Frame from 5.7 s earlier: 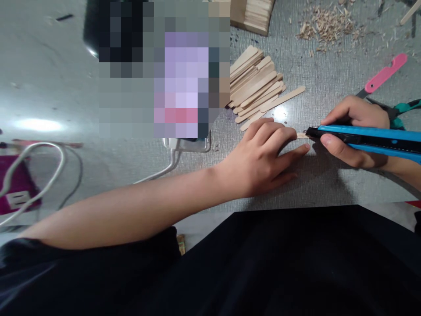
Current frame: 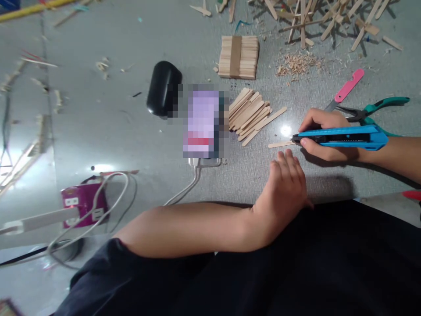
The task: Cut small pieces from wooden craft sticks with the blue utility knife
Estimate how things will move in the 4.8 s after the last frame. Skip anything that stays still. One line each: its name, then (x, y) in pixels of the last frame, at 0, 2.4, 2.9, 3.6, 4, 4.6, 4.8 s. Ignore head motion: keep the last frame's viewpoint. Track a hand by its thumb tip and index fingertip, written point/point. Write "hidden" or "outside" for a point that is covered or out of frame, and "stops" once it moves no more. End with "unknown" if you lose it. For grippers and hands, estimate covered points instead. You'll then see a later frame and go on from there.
blue utility knife: (341, 137) (327, 166) (347, 144) (331, 140) (343, 128) (347, 129) (347, 136)
wooden craft stick: (285, 144) (285, 144) (285, 144) (285, 134) (291, 135) stops
left hand: (309, 200)/(294, 158) (408, 169)/(406, 165) (351, 207)/(347, 194) (324, 188)/(325, 160) (319, 183)/(314, 158) (302, 180)/(302, 142) (302, 181)/(303, 141)
right hand: (302, 145)/(304, 139) (305, 199)/(297, 149) (311, 160)/(316, 127) (302, 145)/(305, 130) (314, 142)/(313, 117) (312, 128)/(308, 122) (311, 133)/(311, 132)

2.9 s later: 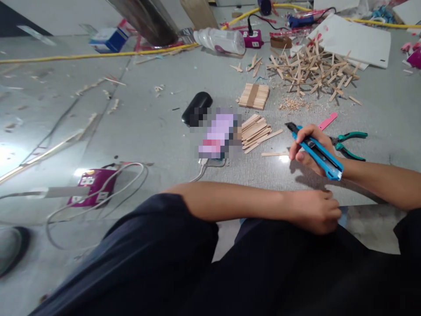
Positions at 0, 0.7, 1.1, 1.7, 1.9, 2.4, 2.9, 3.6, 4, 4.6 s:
blue utility knife: (317, 154) (309, 154) (315, 144) (319, 146) (319, 150) (312, 153) (315, 148) stops
wooden craft stick: (276, 154) (276, 147) (280, 147) (281, 147) (281, 147) (278, 144) stops
left hand: (332, 220)/(329, 209) (308, 199)/(309, 174) (303, 192)/(299, 171) (289, 190)/(291, 157) (289, 191)/(292, 157) (288, 190)/(292, 157) (286, 190)/(290, 157) (286, 191)/(289, 159) (286, 190)/(290, 157) (286, 188)/(291, 159)
right hand: (291, 163)/(298, 143) (289, 157)/(291, 146) (295, 153)/(297, 136) (295, 144)/(295, 141) (295, 147)/(296, 148) (293, 154)/(289, 148) (291, 152)/(294, 146) (288, 157)/(296, 146) (286, 159)/(298, 148) (289, 154)/(299, 150)

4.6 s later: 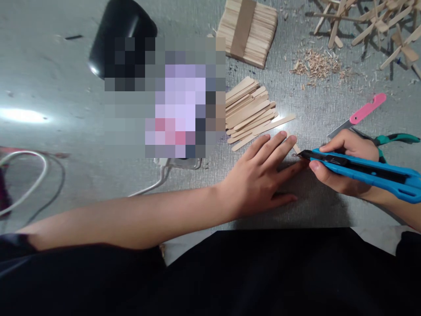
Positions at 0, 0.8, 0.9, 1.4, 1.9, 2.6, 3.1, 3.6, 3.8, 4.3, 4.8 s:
blue utility knife: (362, 171) (355, 168) (358, 167) (360, 169) (353, 171) (349, 173) stops
right hand: (309, 164)/(327, 163) (307, 159)/(323, 153) (308, 159)/(324, 154) (307, 165)/(323, 160) (303, 170)/(318, 159) (301, 172)/(314, 159) stops

